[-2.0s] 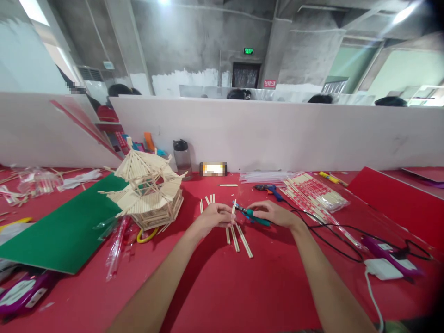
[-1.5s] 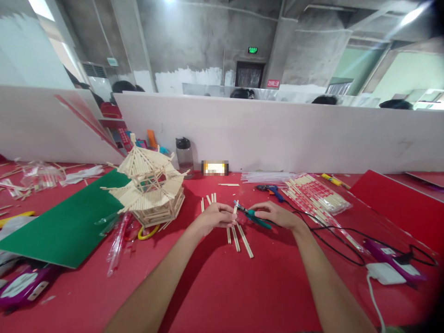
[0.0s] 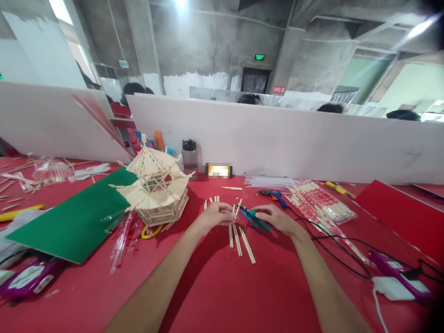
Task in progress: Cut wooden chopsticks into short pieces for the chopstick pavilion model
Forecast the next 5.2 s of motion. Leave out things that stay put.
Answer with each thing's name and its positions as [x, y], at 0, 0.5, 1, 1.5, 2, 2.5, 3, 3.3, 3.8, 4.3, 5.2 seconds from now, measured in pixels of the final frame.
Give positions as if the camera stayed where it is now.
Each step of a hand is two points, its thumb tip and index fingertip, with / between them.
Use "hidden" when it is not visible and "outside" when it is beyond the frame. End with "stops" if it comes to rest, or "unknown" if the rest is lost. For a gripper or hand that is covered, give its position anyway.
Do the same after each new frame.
green-handled cutting pliers: [254, 216] [254, 212] [249, 213] [242, 215] [241, 216] [239, 212] [238, 213] [240, 213] [242, 212] [241, 213] [245, 208]
short chopstick piece: [238, 209] [238, 203] [233, 207] [225, 210] [223, 211] [221, 207] [222, 207] [223, 208] [225, 206] hidden hidden
short chopstick piece: [233, 212] [227, 217] [222, 222] stops
left hand: [238, 216]/[233, 215] [226, 221]/[224, 218] [234, 209]/[236, 198] [229, 213]/[234, 205] [226, 214]/[232, 206] [225, 211]/[232, 203] stops
right hand: [255, 215]/[249, 213] [253, 211]/[248, 209] [249, 215]/[244, 212] [241, 217]/[234, 213] [239, 218]/[233, 217] [235, 215]/[235, 213] [234, 215]/[235, 217] [236, 217]/[235, 216] [236, 216]/[237, 216] [235, 217]/[237, 212] [239, 213]/[243, 210]

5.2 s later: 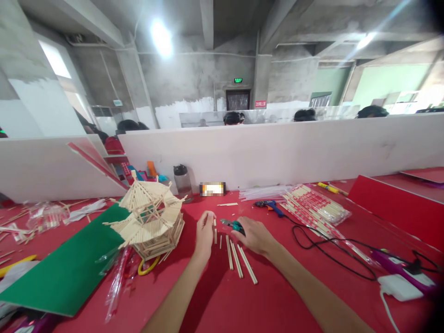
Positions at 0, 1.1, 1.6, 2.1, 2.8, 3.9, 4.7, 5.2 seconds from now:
green-handled cutting pliers: [236, 226] [274, 226] stops
short chopstick piece: hidden [226, 228] [227, 229] [241, 216] [265, 202] [272, 205] [242, 225] [236, 229]
short chopstick piece: [221, 241] [221, 241] [221, 241] [221, 241] [221, 241] [221, 241] [224, 229] [233, 230]
left hand: [212, 212]/[213, 220] [224, 219]/[226, 230] [224, 222]/[230, 226] [221, 216]/[223, 219] [232, 215]/[232, 216] [196, 221]/[199, 222] [228, 239]/[227, 220] [236, 240]/[234, 217]
right hand: [233, 230]/[238, 227] [225, 238]/[226, 226] [228, 231]/[231, 221] [243, 220]/[241, 210] [264, 205]/[266, 198] [270, 204]/[272, 199] [241, 225]/[240, 218] [234, 231]/[234, 229]

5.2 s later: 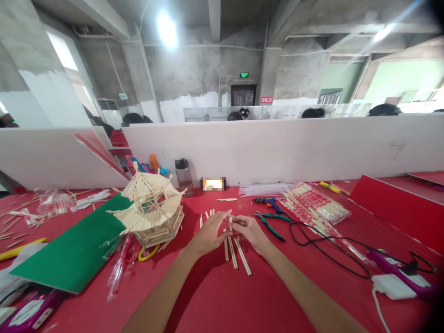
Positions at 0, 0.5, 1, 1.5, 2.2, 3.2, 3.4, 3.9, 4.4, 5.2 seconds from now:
short chopstick piece: [232, 223] [232, 225] [234, 227] [234, 229] [242, 230] [221, 221] stops
short chopstick piece: [230, 224] [231, 226] [232, 228] [233, 230] [242, 232] hidden hidden hidden hidden hidden
long wooden chopstick pair: [226, 247] [226, 247] [226, 247] [226, 247] [226, 247] [226, 247] [226, 247] [226, 247] [229, 256] [226, 257]
left hand: [232, 234]/[231, 212] [234, 237]/[232, 214] [235, 239]/[236, 220] [237, 240]/[238, 223] [246, 241]/[248, 224] [200, 225]/[202, 218] [200, 224]/[202, 218] [222, 232]/[227, 228] [230, 241]/[233, 238] [232, 241]/[233, 240]
right hand: [231, 225]/[231, 223] [231, 226]/[229, 224] [233, 228]/[233, 230] [234, 228]/[233, 231] [242, 231]/[243, 230] [222, 221]/[223, 223] [222, 221]/[224, 224] [231, 218]/[230, 212] [245, 228]/[244, 224] [233, 246]/[233, 240]

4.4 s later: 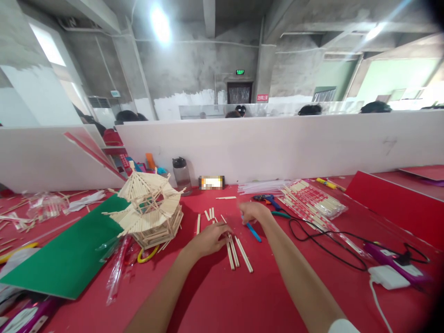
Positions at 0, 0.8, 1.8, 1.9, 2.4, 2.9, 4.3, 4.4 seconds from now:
left hand: [231, 239]/[233, 236] [233, 239]/[234, 238] [213, 221]/[215, 218] [217, 224]/[218, 220] [220, 225]/[220, 219] [221, 227]/[221, 215] [223, 220]/[219, 205] [223, 220]/[219, 205]
right hand: [245, 226]/[244, 222] [234, 244]/[234, 237] [227, 220]/[222, 212] [224, 223]/[221, 215] [225, 221]/[222, 214] [224, 223]/[222, 219] [219, 212]/[220, 205] [219, 212]/[220, 205]

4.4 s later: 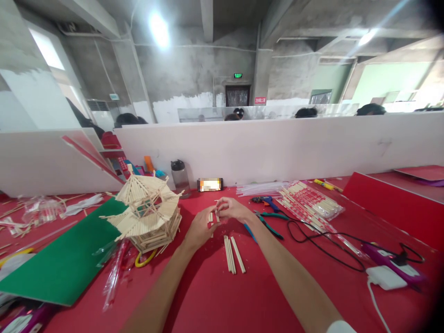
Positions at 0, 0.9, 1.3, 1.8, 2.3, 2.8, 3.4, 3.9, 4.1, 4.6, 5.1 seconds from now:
short chopstick piece: [217, 215] [218, 215] [217, 214] [226, 216] [229, 219] stops
short chopstick piece: [212, 217] [211, 217] [211, 217] [220, 219] [227, 220] stops
left hand: [221, 223]/[217, 207] [221, 224]/[218, 209] [220, 222]/[217, 208] [219, 225]/[224, 217] [221, 230]/[225, 229] [222, 227]/[224, 222] [225, 227]/[225, 219] [221, 230]/[223, 226] [225, 227]/[224, 220] [214, 227]/[218, 226] [222, 224]/[222, 224]
right hand: [218, 215]/[218, 208] [217, 214]/[218, 206] [216, 213]/[217, 206] [226, 214]/[223, 211] [228, 218]/[227, 215] [228, 219]/[229, 218] [229, 215]/[228, 214] [234, 207]/[232, 206] [235, 206]/[233, 205] [238, 202]/[235, 202] [240, 200]/[237, 199]

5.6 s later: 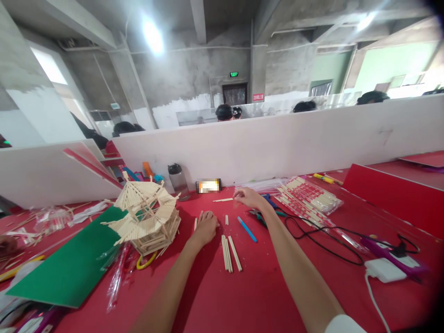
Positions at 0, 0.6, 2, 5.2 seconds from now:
left hand: [215, 223]/[217, 224] [191, 219]/[196, 214] [214, 214]/[212, 214] [201, 223]/[208, 217]
right hand: [237, 199]/[234, 198] [235, 216]/[231, 214] [216, 212]/[218, 215] [283, 204]/[284, 204]

